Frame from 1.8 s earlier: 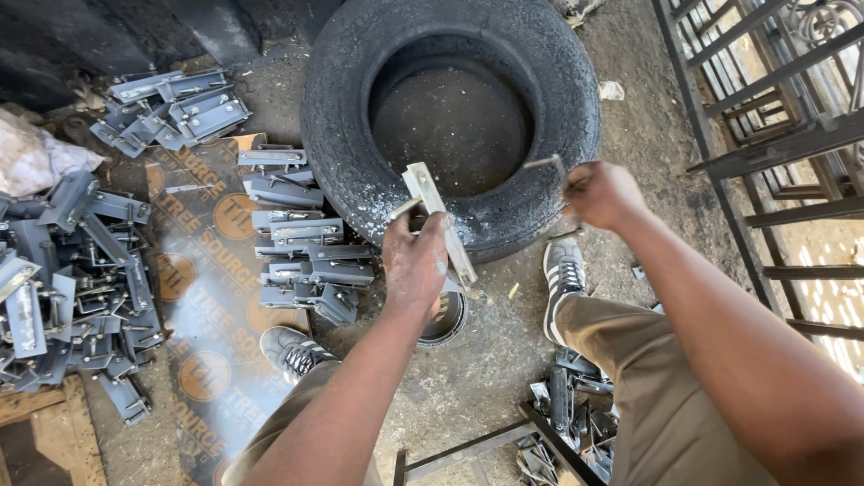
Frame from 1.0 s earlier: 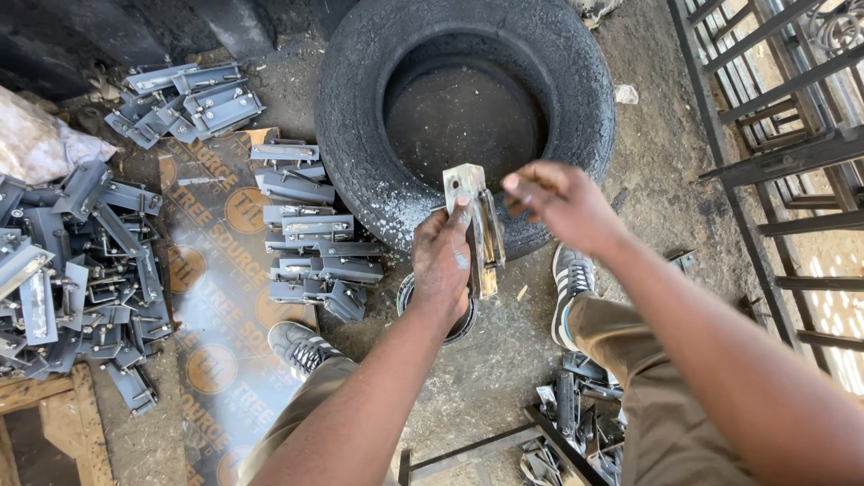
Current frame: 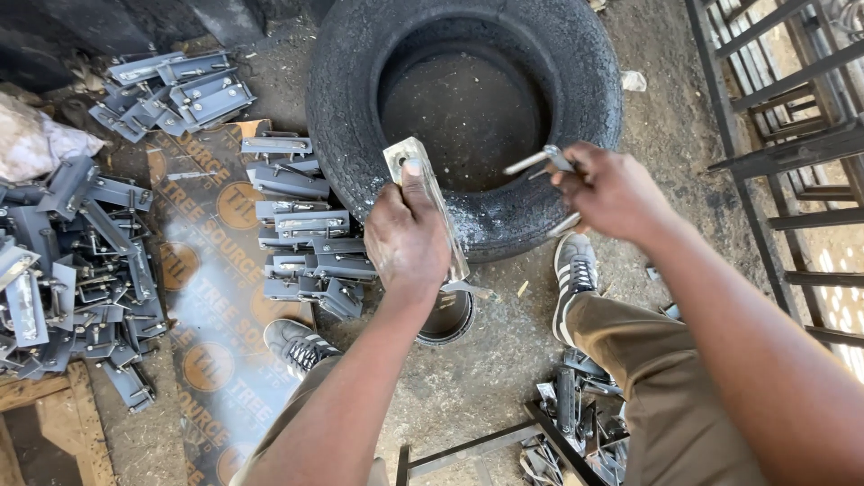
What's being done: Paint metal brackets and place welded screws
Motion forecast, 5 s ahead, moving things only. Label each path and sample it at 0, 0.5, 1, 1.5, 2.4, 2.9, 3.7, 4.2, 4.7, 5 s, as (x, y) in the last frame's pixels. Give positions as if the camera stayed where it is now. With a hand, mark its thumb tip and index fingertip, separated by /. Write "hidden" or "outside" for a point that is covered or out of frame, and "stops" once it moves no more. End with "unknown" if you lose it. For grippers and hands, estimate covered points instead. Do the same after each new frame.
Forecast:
metal angle bracket with holes: (428, 209) (464, 223) (467, 219) (458, 217) (447, 221) (431, 236) (388, 218) (385, 227) (386, 224) (390, 211)
paintbrush with grey paint: (466, 288) (466, 288) (466, 288) (466, 288) (466, 288) (466, 288) (456, 285) (445, 312) (450, 301) (445, 324)
left hand: (414, 180)/(424, 208) (481, 194)/(456, 213) (485, 195)/(463, 206) (463, 191)/(462, 209) (359, 252)/(373, 241) (388, 254)/(399, 257) (367, 236)/(388, 249) (367, 244)/(387, 255) (372, 243)/(390, 258) (372, 230)/(390, 247)
right hand: (565, 188)/(559, 179) (548, 201)/(553, 192) (501, 177)/(492, 163) (491, 277)/(482, 230) (531, 222)/(456, 228) (525, 195)/(496, 234) (473, 285)/(478, 288) (444, 312)/(447, 307) (453, 300)/(456, 297) (452, 331)/(450, 327)

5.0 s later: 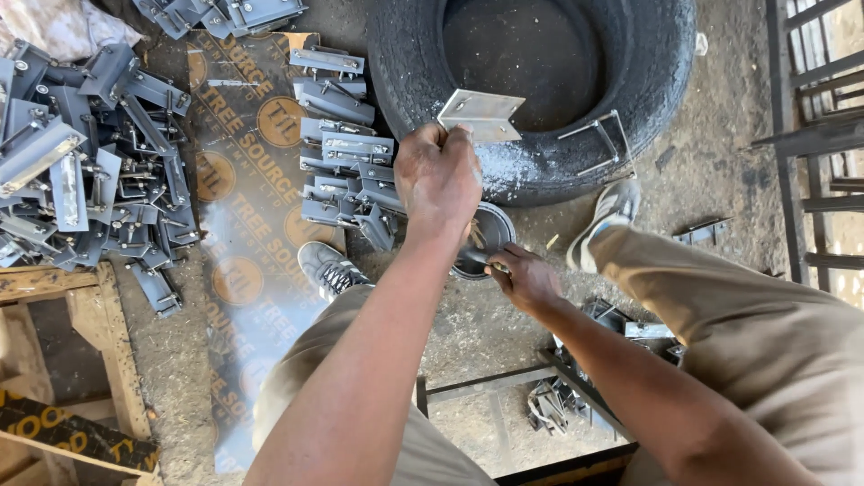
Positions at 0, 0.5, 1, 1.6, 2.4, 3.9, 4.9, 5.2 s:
metal angle bracket with holes: (481, 116) (470, 155) (465, 183) (461, 184) (479, 192) (485, 191) (479, 193) (469, 185)
paintbrush with grey paint: (486, 259) (534, 209) (514, 183) (523, 163) (503, 225) (518, 188) (539, 143) (509, 172)
left hand: (459, 135)/(474, 156) (435, 180)/(436, 175) (439, 209)/(432, 205) (443, 213)/(431, 209) (461, 227)/(457, 235) (465, 219)/(458, 228) (460, 225)/(452, 234) (446, 216)/(443, 219)
right hand: (490, 268)/(488, 264) (558, 197)/(560, 211) (535, 167)/(529, 178) (546, 153)/(544, 160) (499, 221)/(499, 230) (527, 181)/(524, 189) (544, 139)/(543, 148) (522, 175)/(520, 173)

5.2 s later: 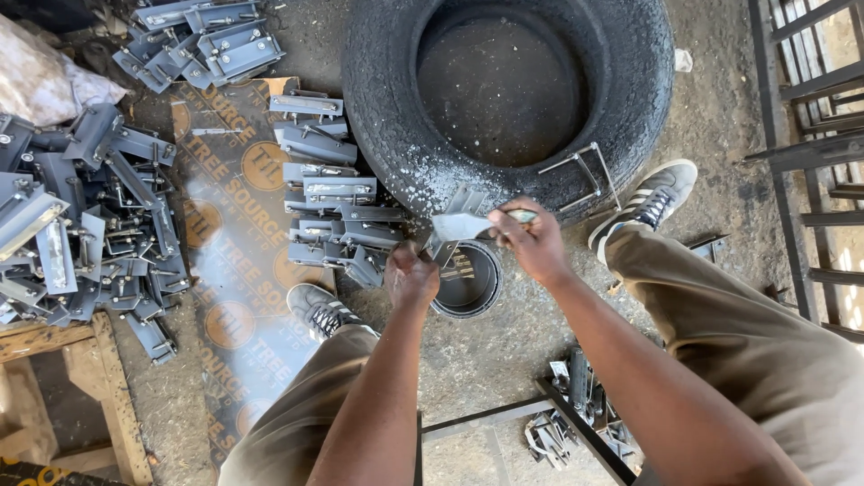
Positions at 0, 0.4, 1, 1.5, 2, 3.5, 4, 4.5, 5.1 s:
paintbrush with grey paint: (482, 223) (488, 186) (468, 201) (468, 207) (480, 206) (464, 212) (458, 208) (483, 190) (452, 216)
left hand: (428, 257)/(426, 258) (421, 247)/(417, 249) (409, 242)/(408, 243) (412, 242)/(409, 243) (413, 244)/(412, 245) (412, 240)/(411, 242) stops
right hand: (498, 221)/(497, 218) (496, 190)/(497, 185) (479, 205)/(479, 200) (479, 208)/(481, 210) (477, 210)/(480, 210) (476, 204)/(481, 210) (464, 217)/(471, 216) (491, 195)/(497, 198) (463, 218)/(469, 221)

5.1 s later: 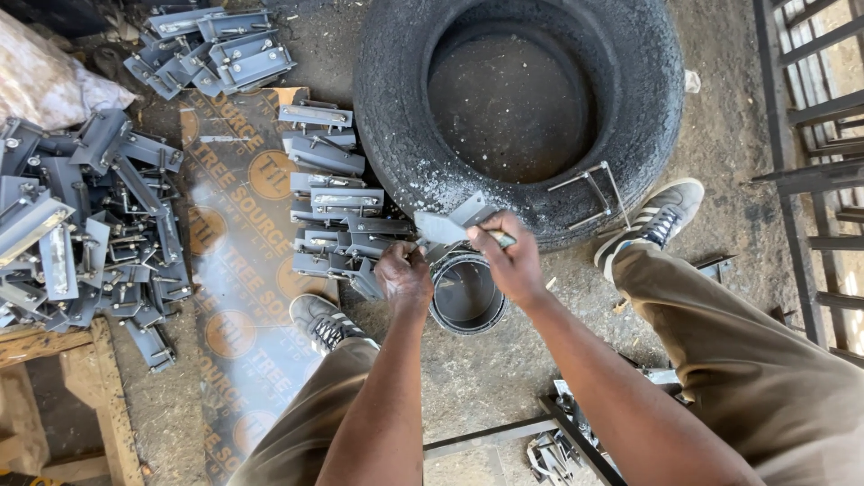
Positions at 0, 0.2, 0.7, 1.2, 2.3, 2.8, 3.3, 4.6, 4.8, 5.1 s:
metal angle bracket with holes: (454, 225) (456, 227) (451, 224) (447, 202) (439, 205) (439, 203) (430, 212) stops
paintbrush with grey paint: (463, 232) (506, 201) (534, 225) (556, 228) (475, 298) (478, 301) (484, 311) (493, 213) (468, 235) (500, 215)
left hand: (418, 249)/(417, 250) (421, 249)/(421, 252) (423, 247)/(411, 233) (435, 237)/(428, 239) (409, 246)/(411, 241) (416, 233)/(412, 237) (409, 235)/(406, 234) (404, 247)/(402, 244) stops
right hand: (474, 235)/(480, 237) (512, 207)/(516, 210) (548, 221)/(550, 233) (575, 227)/(575, 238) (479, 307)/(480, 300) (484, 307)/(483, 304) (489, 319)/(489, 313) (499, 212)/(498, 212) (478, 233)/(479, 232) (514, 212)/(512, 212)

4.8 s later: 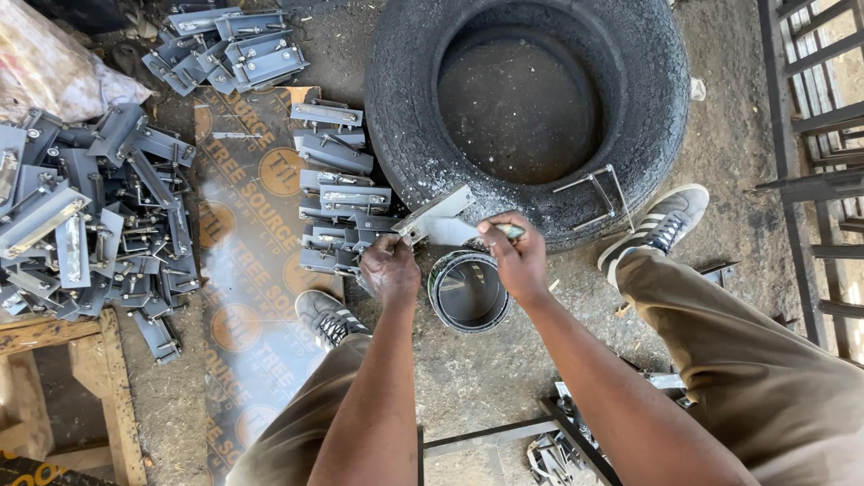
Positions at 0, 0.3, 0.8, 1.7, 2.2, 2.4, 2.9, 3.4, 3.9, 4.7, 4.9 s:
metal angle bracket with holes: (433, 215) (433, 214) (434, 214) (443, 205) stops
paintbrush with grey paint: (474, 232) (506, 214) (490, 220) (496, 171) (483, 186) (467, 189) (505, 177) (500, 183) (512, 195) (495, 170) (466, 207)
left hand: (407, 243)/(406, 241) (408, 242)/(405, 241) (403, 242)/(403, 239) (412, 231)/(419, 231) stops
right hand: (484, 230)/(485, 230) (519, 211)/(518, 211) (500, 223)/(497, 225) (500, 167)/(504, 170) (486, 172)/(486, 180) (472, 170)/(475, 183) (511, 167)/(513, 176) (512, 171)/(511, 179) (523, 178)/(520, 190) (493, 170)/(500, 175) (455, 205)/(465, 206)

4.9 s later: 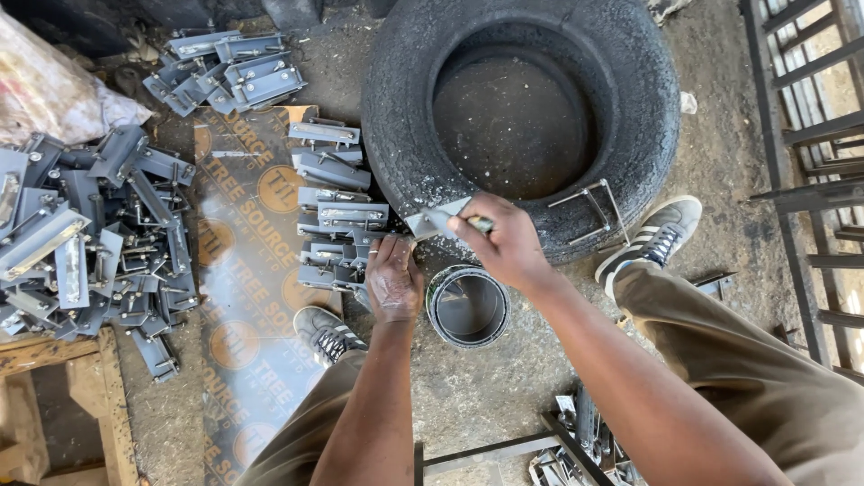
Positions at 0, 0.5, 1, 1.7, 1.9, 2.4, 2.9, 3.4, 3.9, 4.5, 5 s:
paintbrush with grey paint: (462, 223) (484, 209) (473, 193) (478, 222) (464, 249) (462, 246) (474, 241) (480, 191) (473, 232) (465, 230) (486, 279)
left hand: (406, 247)/(411, 242) (405, 246)/(411, 241) (411, 244)/(416, 239) (405, 240)/(404, 235) (402, 240)/(402, 237) (398, 235)/(402, 237) (397, 240)/(400, 243) (396, 241)/(399, 240) stops
right hand: (450, 221)/(460, 222) (499, 201)/(501, 209) (482, 171)/(481, 182) (499, 220)/(496, 229) (471, 243)/(476, 259) (470, 238)/(473, 253) (481, 228)/(478, 241) (496, 179)/(493, 186) (481, 231)/(483, 236) (484, 229)/(474, 227) (502, 276)/(500, 277)

